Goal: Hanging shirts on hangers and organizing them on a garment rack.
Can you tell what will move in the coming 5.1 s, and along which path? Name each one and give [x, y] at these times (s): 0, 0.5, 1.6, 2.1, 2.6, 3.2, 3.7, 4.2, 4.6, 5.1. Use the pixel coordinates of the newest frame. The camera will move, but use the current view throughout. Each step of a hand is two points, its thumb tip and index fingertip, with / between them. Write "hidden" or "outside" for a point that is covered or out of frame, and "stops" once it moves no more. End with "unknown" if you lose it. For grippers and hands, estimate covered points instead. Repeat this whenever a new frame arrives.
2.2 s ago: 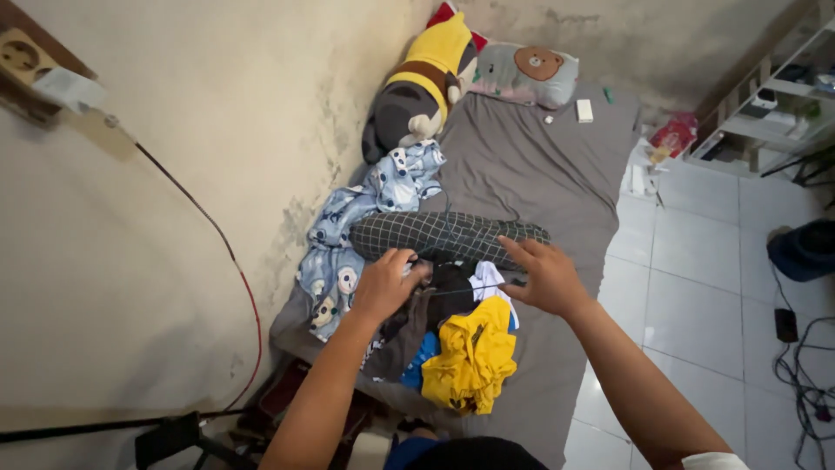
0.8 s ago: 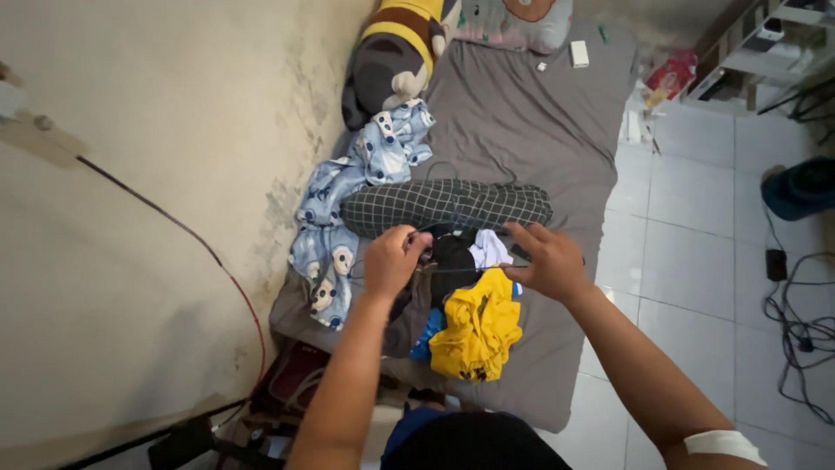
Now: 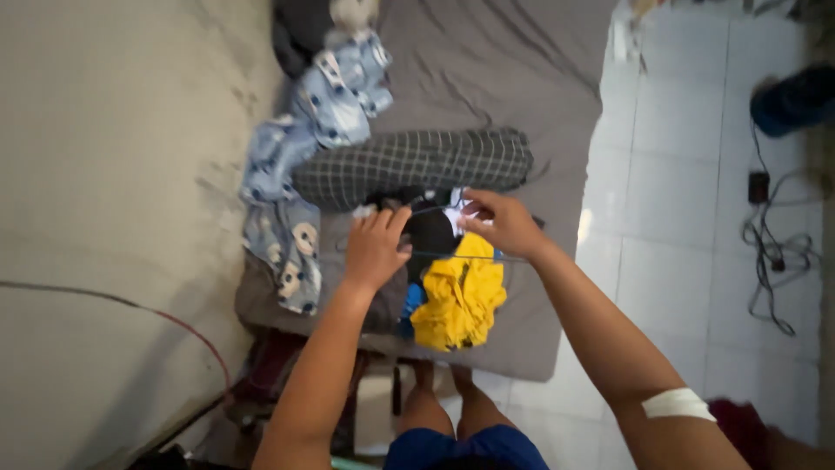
yellow polo shirt: [459, 295] [459, 295] [450, 264] [462, 270] [483, 294] [476, 292] [468, 311] [474, 334] [450, 314] [497, 329]
blue wire hanger: [441, 228] [490, 254] [475, 226] [555, 249] [573, 217] [572, 239] [601, 259] [490, 238] [502, 255] [500, 247]
left hand: [409, 247]/[407, 212] [415, 257]/[402, 233] [419, 278]/[425, 272] [414, 242]/[419, 235] [415, 199]/[409, 190] [458, 169]/[446, 163] [471, 177]/[476, 173] [419, 186]/[440, 193] [377, 201]/[369, 192] [393, 226]/[380, 223]
right hand: [462, 224]/[466, 197] [496, 243]/[486, 234] [474, 232]/[477, 230] [536, 228]/[539, 236] [592, 242]/[596, 253] [572, 256]/[578, 254] [622, 249]/[630, 237] [544, 249]/[538, 243] [540, 247]/[526, 239] [498, 254]/[489, 246]

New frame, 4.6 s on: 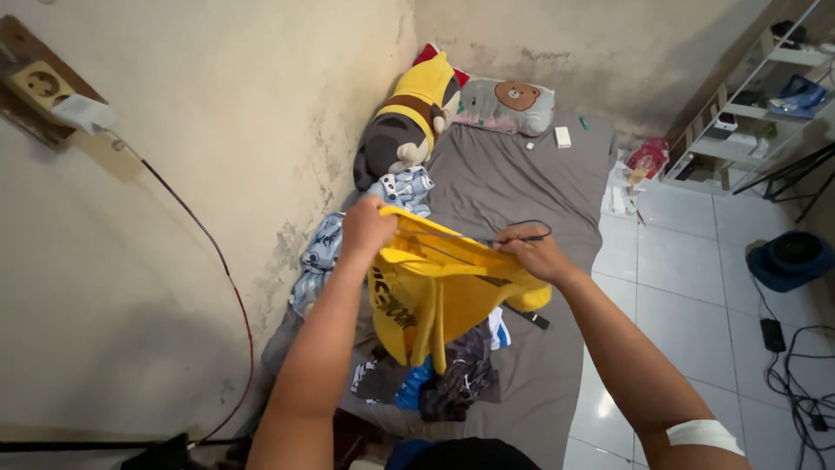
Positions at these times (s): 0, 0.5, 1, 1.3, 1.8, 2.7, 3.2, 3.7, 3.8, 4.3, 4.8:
yellow polo shirt: [441, 281] [475, 291] [464, 298] [464, 295] [465, 288] [454, 282] [445, 269] [429, 275] [419, 285] [346, 328] [260, 444]
blue wire hanger: [483, 255] [479, 243] [467, 236] [466, 239] [468, 240] [456, 223] [442, 220] [415, 220] [401, 229] [310, 277] [172, 421]
left hand: [394, 215]/[390, 211] [404, 232]/[395, 233] [406, 243]/[404, 231] [425, 242]/[416, 234] [408, 241]/[406, 234] [401, 235]/[398, 230] [379, 229]/[377, 221] [331, 244]/[329, 241] [314, 258]/[313, 257] [207, 340]/[204, 344] outside
right hand: [509, 246]/[499, 244] [477, 246]/[472, 245] [478, 228]/[474, 222] [469, 232]/[465, 227] [514, 232]/[525, 240] [485, 229]/[493, 220] [500, 213]/[499, 206] [493, 204]/[487, 197] [488, 209]/[477, 201] [407, 233]/[394, 245] [309, 323]/[280, 343]

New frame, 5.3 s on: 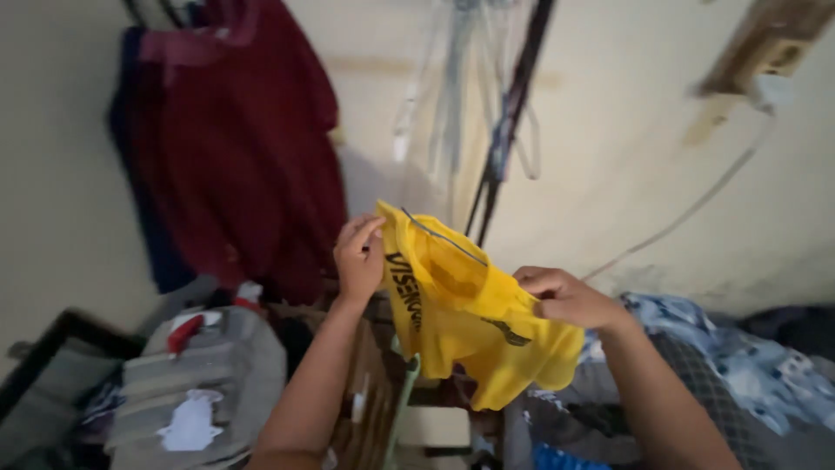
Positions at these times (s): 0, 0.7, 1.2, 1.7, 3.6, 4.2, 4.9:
yellow polo shirt: [470, 309] [326, 192] [303, 164] [294, 152] [284, 108] stops
blue wire hanger: [446, 242] [326, 53] outside outside stops
grey wire hanger: hidden hidden hidden hidden hidden [502, 61] [519, 40]
red wire hanger: hidden [473, 84] [473, 84] [473, 84] [473, 84] [473, 84] outside
left hand: [377, 231]/[381, 220] [257, 153]/[272, 126] [181, 49]/[210, 17] [157, 48]/[199, 26] outside outside/[512, 13] outside
right hand: [535, 314]/[510, 306] [304, 161]/[291, 139] [238, 52]/[224, 46] [227, 55]/[212, 38] outside outside outside

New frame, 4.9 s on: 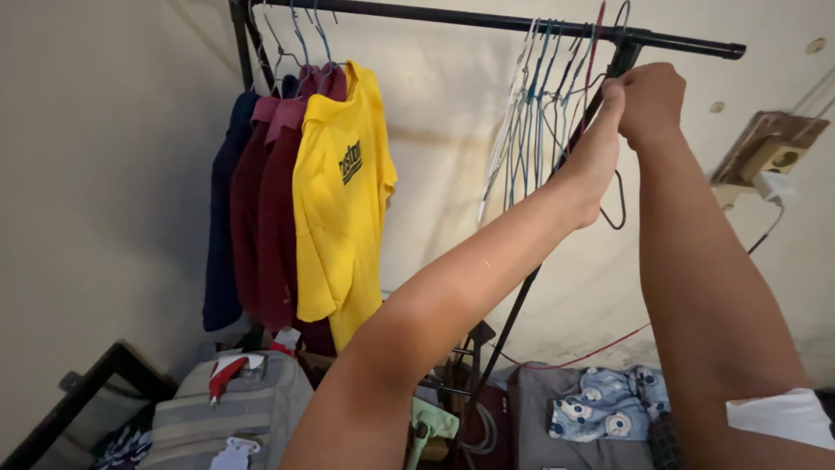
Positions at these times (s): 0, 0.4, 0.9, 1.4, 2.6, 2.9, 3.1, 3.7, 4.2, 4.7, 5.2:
grey wire hanger: [603, 150] [609, 163] [599, 167] [606, 166] [621, 144] [619, 149] [625, 150] [720, 209] [740, 253] [793, 364] outside
red wire hanger: [584, 91] [590, 88] [600, 91] [576, 100] [518, 110] [518, 121] [517, 148] [546, 133] [573, 167] [573, 167] hidden
left hand: [613, 90]/[615, 98] [592, 103]/[593, 121] [602, 99]/[606, 108] [565, 80]/[569, 93] [574, 38]/[583, 32] [586, 43]/[597, 47] [577, 64]/[583, 50] [574, 91]/[569, 77] [647, 192]/[639, 159] [717, 356]/[746, 304] outside/[765, 430]
right hand: [608, 82]/[616, 95] [613, 94]/[619, 109] [603, 94]/[607, 102] [609, 89]/[608, 101] [636, 75]/[638, 80] [644, 66]/[649, 71] [648, 59]/[652, 67] [737, 113]/[744, 133] [758, 214]/[763, 215] outside outside

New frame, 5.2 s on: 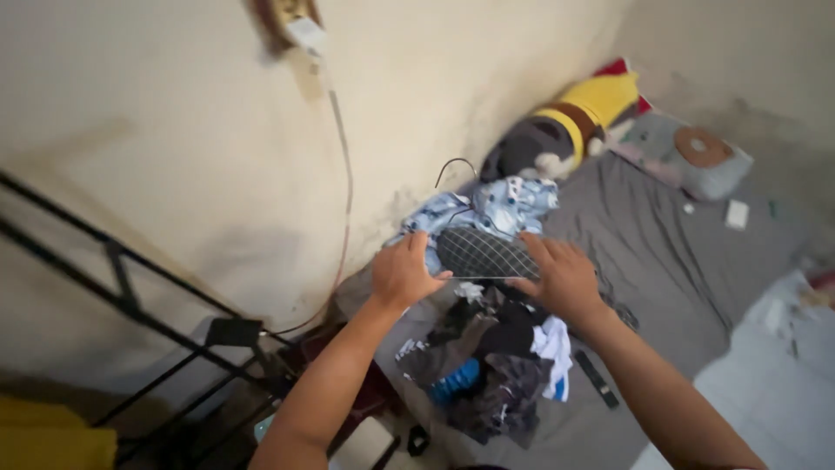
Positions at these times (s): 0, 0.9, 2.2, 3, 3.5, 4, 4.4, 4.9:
grey wire hanger: [472, 248] [510, 315] [514, 342] [506, 348] [513, 341] [541, 362] [528, 349] [534, 364]
dark grey patterned shirt: [502, 394] [502, 394] [502, 394] [502, 394] [502, 394] [502, 394] [532, 337] [526, 341]
left hand: [449, 275]/[425, 236] [478, 327]/[469, 289] [484, 369]/[469, 330] [473, 372]/[466, 328] [483, 348]/[495, 312] [477, 377]/[481, 368] [483, 411]/[486, 395] [480, 410]/[474, 403]
right hand: [511, 283]/[523, 234] [535, 348]/[554, 306] [548, 384]/[553, 331] [537, 383]/[552, 352] [533, 315]/[527, 324] [545, 372]/[547, 363] [503, 371]/[515, 352] [522, 373]/[526, 369]

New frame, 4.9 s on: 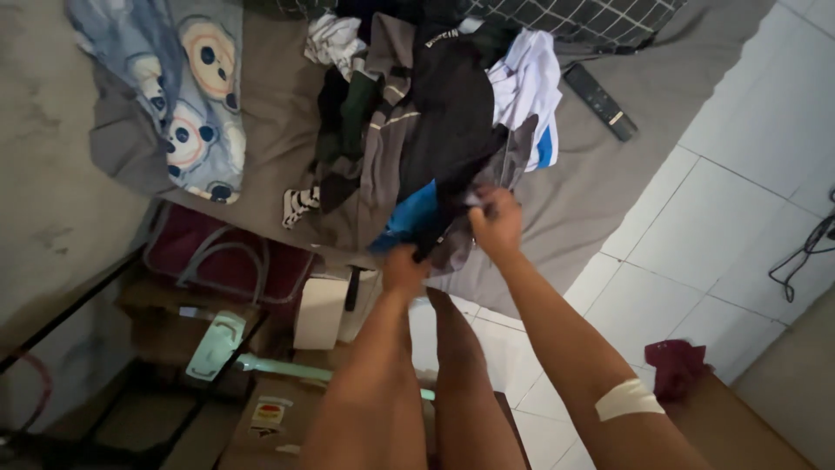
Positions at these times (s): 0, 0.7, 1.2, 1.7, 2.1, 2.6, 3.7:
grey wire hanger: [496, 183] [562, 299] outside hidden outside hidden hidden
dark grey patterned shirt: [476, 202] [488, 250] [610, 450] outside outside outside hidden
left hand: [425, 260]/[415, 251] [427, 275]/[409, 264] [338, 304]/[315, 270] unknown
right hand: [477, 205]/[483, 198] [536, 262]/[554, 255] outside unknown

